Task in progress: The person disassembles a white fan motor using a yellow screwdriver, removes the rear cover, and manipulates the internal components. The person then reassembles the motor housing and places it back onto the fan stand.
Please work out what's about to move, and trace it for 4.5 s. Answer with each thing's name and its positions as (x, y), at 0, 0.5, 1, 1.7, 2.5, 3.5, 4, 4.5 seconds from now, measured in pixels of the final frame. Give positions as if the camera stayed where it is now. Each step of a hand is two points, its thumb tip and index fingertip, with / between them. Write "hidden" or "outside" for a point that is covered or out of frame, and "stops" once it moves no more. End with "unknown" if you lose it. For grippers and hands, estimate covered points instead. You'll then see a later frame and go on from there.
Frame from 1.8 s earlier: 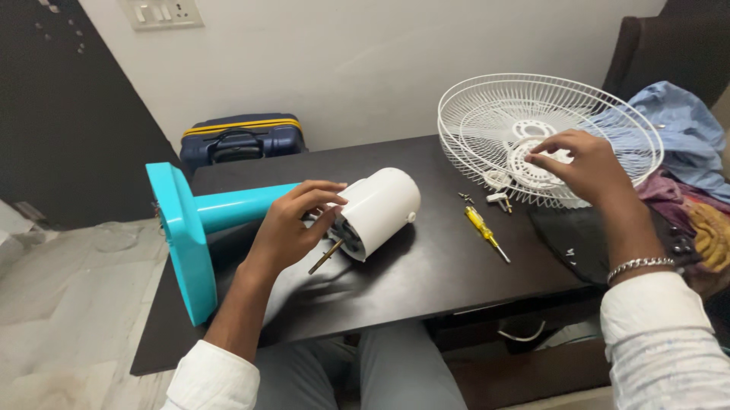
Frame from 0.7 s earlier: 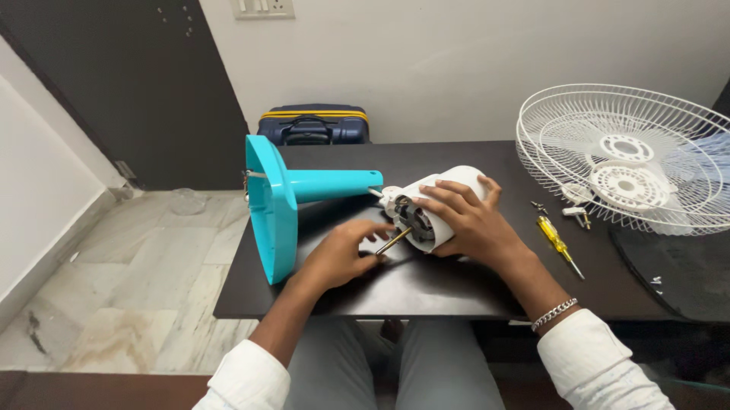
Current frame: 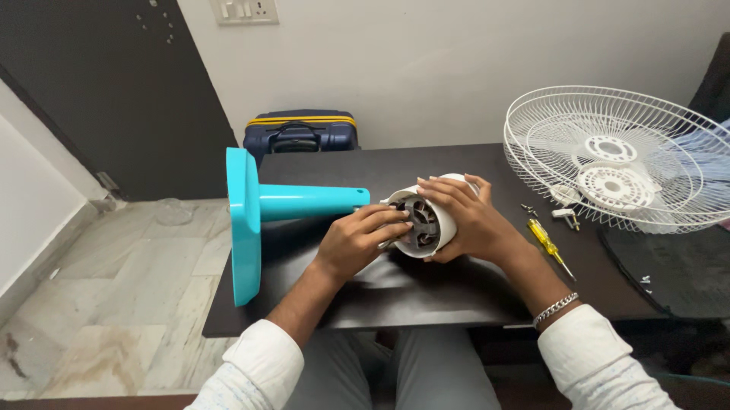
white fan motor housing: (435, 216) (436, 210) (436, 208) (432, 213) (436, 219) (430, 219) (428, 223) (424, 232)
left hand: (395, 238)/(409, 226) (401, 231)/(408, 222) (401, 226)/(405, 220) (391, 235)/(400, 227) (400, 222)/(390, 188) (441, 229)/(404, 187) (430, 234)/(403, 185) (427, 248)/(407, 193)
right hand: (428, 262)/(421, 193) (439, 250)/(426, 189) (442, 246)/(429, 182) (460, 239)/(460, 175) (462, 244)/(483, 186) (466, 227)/(473, 232) (459, 233)/(456, 249) (442, 258)/(460, 265)

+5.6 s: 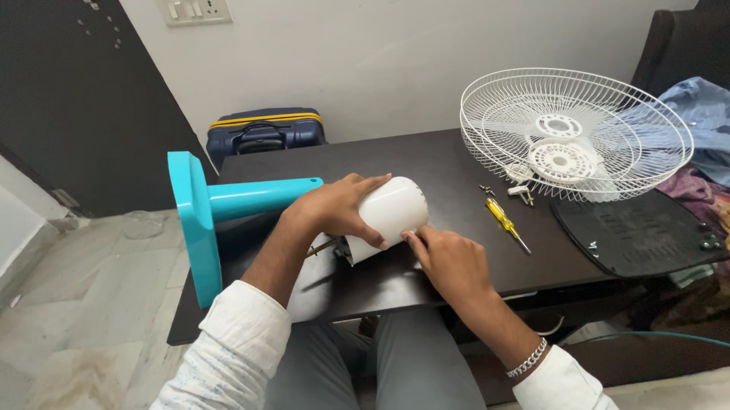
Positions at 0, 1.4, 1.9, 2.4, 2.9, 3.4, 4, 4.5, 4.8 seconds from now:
white fan motor housing: (383, 218) (381, 217) (379, 216) (382, 217) (390, 220) (388, 226) (385, 224) (408, 221) (426, 219)
turquoise fan stand: (213, 208) (213, 208) (213, 208) (213, 208) (213, 208) (213, 208) (179, 202) (211, 170) (237, 159)
left hand: (375, 249)/(383, 176) (372, 248)/(382, 177) (389, 235)/(372, 177) (392, 222)/(373, 177) (403, 225)/(386, 176) (309, 177)/(269, 135) (176, 176)/(143, 136) (220, 136)/(196, 101) (245, 138)/(224, 107)
right hand: (405, 237)/(420, 239) (401, 234)/(416, 237) (399, 230)/(415, 234) (411, 226)/(412, 240) (417, 236)/(430, 238) (418, 242)/(439, 245) (415, 240)/(435, 238) (436, 243)/(455, 237) (452, 240)/(469, 234)

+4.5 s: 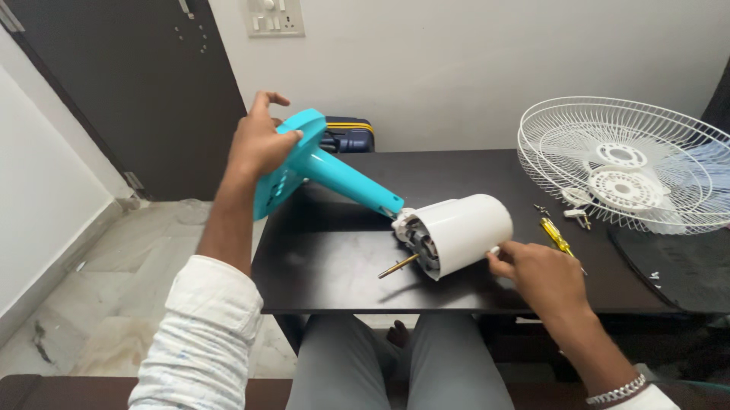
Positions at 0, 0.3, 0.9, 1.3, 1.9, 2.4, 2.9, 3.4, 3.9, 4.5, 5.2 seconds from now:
white fan motor housing: (460, 235) (478, 235) (490, 232) (489, 231) (488, 231) (495, 230) (489, 232) (477, 227) (468, 233) (456, 226) (458, 228)
turquoise fan stand: (306, 162) (329, 154) (369, 146) (360, 145) (340, 166) stops
left hand: (297, 136)/(281, 103) (320, 139)/(305, 111) (368, 139)/(360, 102) (353, 134)/(341, 100) (313, 147)/(287, 127) (488, 275)/(511, 208) (466, 264)/(503, 210) (480, 260)/(493, 254) (477, 264)/(481, 254) (459, 258)/(460, 236) (460, 255)/(448, 241)
right hand: (486, 259)/(505, 255) (504, 258)/(520, 254) (515, 259)/(531, 256) (513, 258)/(530, 255) (515, 257)/(529, 254) (509, 259)/(530, 271) (508, 278)/(529, 285) (488, 269)/(508, 201) (478, 281)/(501, 197) (461, 262)/(496, 194) (464, 263)/(497, 197)

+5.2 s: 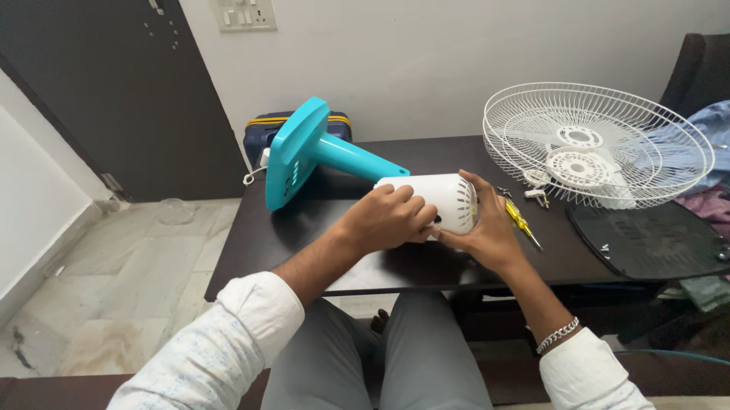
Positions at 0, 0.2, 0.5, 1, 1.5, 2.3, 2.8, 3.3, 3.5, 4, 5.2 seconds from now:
left hand: (428, 230)/(416, 217) (437, 230)/(412, 225) (438, 235)/(413, 225) (427, 239)/(420, 226) (439, 230)/(411, 230) (441, 232)/(408, 229) (430, 236)/(415, 228) (430, 239)/(415, 227) (425, 240)/(420, 226) (437, 227)/(412, 234) (415, 236)/(420, 232)

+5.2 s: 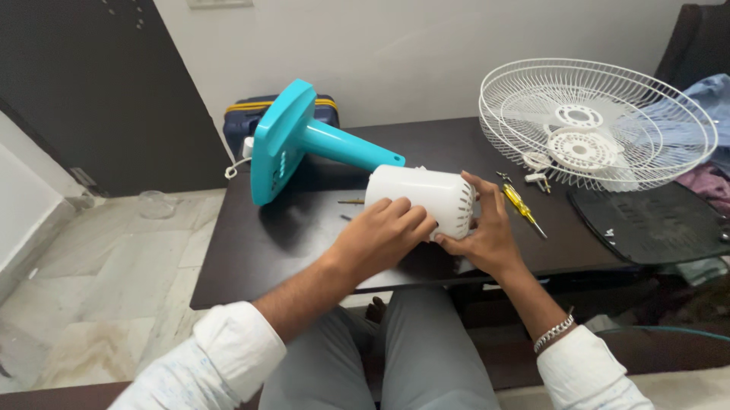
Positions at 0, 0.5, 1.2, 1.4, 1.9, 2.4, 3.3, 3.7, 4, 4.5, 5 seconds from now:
left hand: (413, 231)/(418, 227) (428, 243)/(406, 217) (443, 231)/(424, 210) (443, 228)/(426, 211) (438, 223)/(431, 209) (442, 227)/(435, 208) (423, 231)/(447, 212) (442, 228)/(443, 200) (433, 228)/(448, 195) (441, 229)/(441, 181) (443, 235)/(441, 184)
right hand: (433, 236)/(465, 173) (433, 236)/(465, 172) (441, 227)/(471, 169) (442, 227)/(471, 169) (444, 223)/(473, 168) (446, 226)/(473, 170) (447, 226)/(470, 168) (445, 226)/(469, 168) stops

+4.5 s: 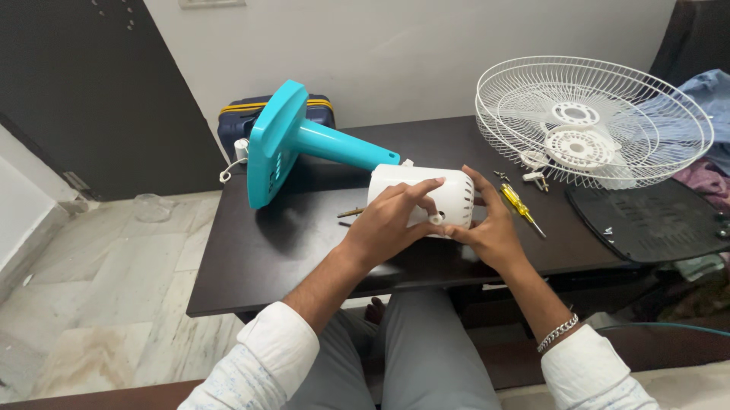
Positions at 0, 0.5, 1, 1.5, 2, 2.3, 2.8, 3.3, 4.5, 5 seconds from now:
white fan motor housing: (421, 200) (421, 201) (420, 201) (419, 205) (421, 211) (420, 218) (422, 220) (425, 217) (435, 225) (437, 229)
left hand: (439, 228)/(438, 181) (442, 235)/(439, 183) (436, 237)/(440, 197) (431, 250)/(441, 221) (424, 255)/(437, 239) (444, 265)/(437, 242) (439, 268)/(431, 245) (446, 258)/(439, 231) (369, 178)/(360, 167) (385, 172)/(399, 183)
right hand: (439, 230)/(464, 168) (439, 227)/(464, 168) (441, 225)/(463, 168) (436, 245)/(455, 177) (442, 243)/(455, 182) (443, 251)/(457, 188) (450, 249)/(456, 191) (459, 231)/(463, 181) (464, 226)/(477, 202) (463, 239)/(479, 213)

